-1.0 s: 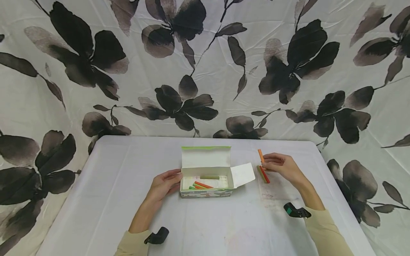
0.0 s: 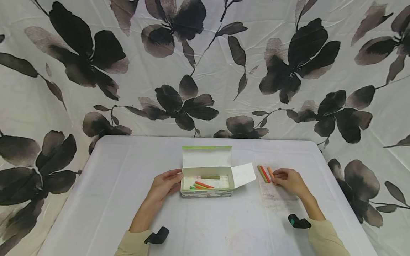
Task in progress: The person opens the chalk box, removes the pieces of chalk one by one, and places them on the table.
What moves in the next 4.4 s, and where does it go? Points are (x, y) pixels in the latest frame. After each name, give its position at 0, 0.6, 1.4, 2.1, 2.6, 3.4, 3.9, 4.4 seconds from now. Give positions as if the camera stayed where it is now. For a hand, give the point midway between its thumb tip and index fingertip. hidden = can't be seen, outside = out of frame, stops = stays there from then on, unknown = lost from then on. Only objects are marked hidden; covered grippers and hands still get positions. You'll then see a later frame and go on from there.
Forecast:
orange chalk stick: (204, 185) (204, 185) (204, 185) (204, 185) (204, 185) (203, 185) (205, 183) (209, 178)
right hand: (265, 176) (264, 167) (241, 158) (215, 168) (203, 179) (200, 184) (201, 182) (207, 177)

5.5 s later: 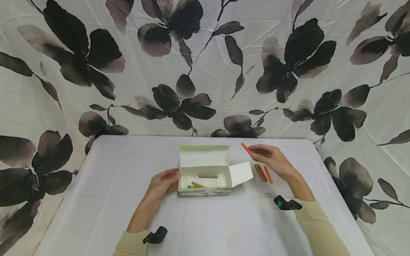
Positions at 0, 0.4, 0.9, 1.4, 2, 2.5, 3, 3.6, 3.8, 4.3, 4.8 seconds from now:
orange chalk stick: (247, 150) (262, 154) (272, 164) (273, 172) stops
right hand: (244, 152) (258, 155) (267, 164) (267, 172) (266, 161) (254, 154) (235, 156) (214, 168) (209, 171) (198, 177) (196, 182)

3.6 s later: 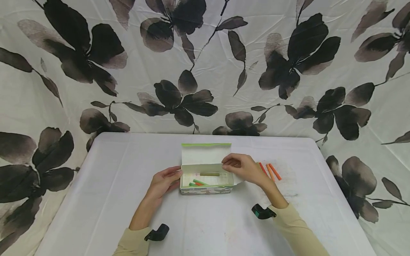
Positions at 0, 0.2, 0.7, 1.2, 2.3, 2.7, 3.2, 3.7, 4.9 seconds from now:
light green chalk stick: (200, 182) (200, 182) (200, 182) (199, 180) (208, 170) (219, 161) (235, 152) (253, 149) (255, 175)
right hand: (217, 165) (212, 168) (200, 174) (198, 179) (205, 172) (215, 166) (230, 156) (247, 153) (248, 174)

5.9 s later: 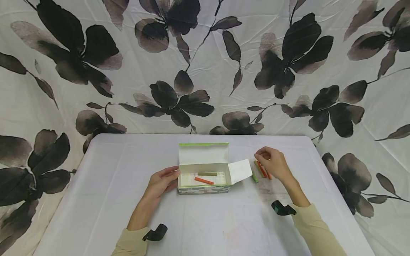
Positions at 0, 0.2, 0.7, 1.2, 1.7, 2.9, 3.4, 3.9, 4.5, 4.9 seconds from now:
orange chalk stick: (204, 181) (204, 181) (204, 181) (204, 181) (203, 181) (206, 172) (218, 162) (237, 152) (259, 156) (265, 168)
right hand: (249, 155) (245, 152) (220, 156) (204, 170) (196, 176) (202, 173) (214, 165) (233, 157) (253, 160) (260, 171)

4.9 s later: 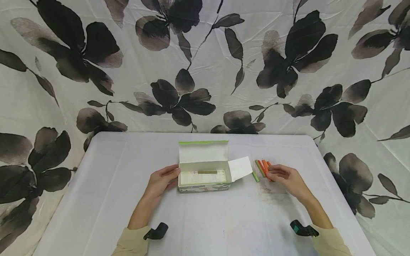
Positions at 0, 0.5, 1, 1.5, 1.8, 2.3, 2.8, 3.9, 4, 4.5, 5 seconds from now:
orange chalk stick: (267, 168) (266, 185) (265, 189) stops
right hand: (261, 171) (261, 188) (260, 191) (262, 179) (260, 170) (245, 157) (224, 157) (199, 177) (198, 178) (194, 182) (195, 184)

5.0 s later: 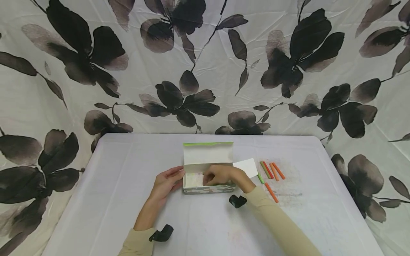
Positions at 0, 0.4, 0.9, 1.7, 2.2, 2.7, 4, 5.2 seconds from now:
pale yellow chalk stick: hidden (204, 185) (205, 173) (232, 156) (251, 151) (266, 159) (274, 187) (278, 189)
right hand: (200, 185) (201, 183) (203, 174) (228, 158) (248, 155) (261, 162) (270, 189) (256, 161)

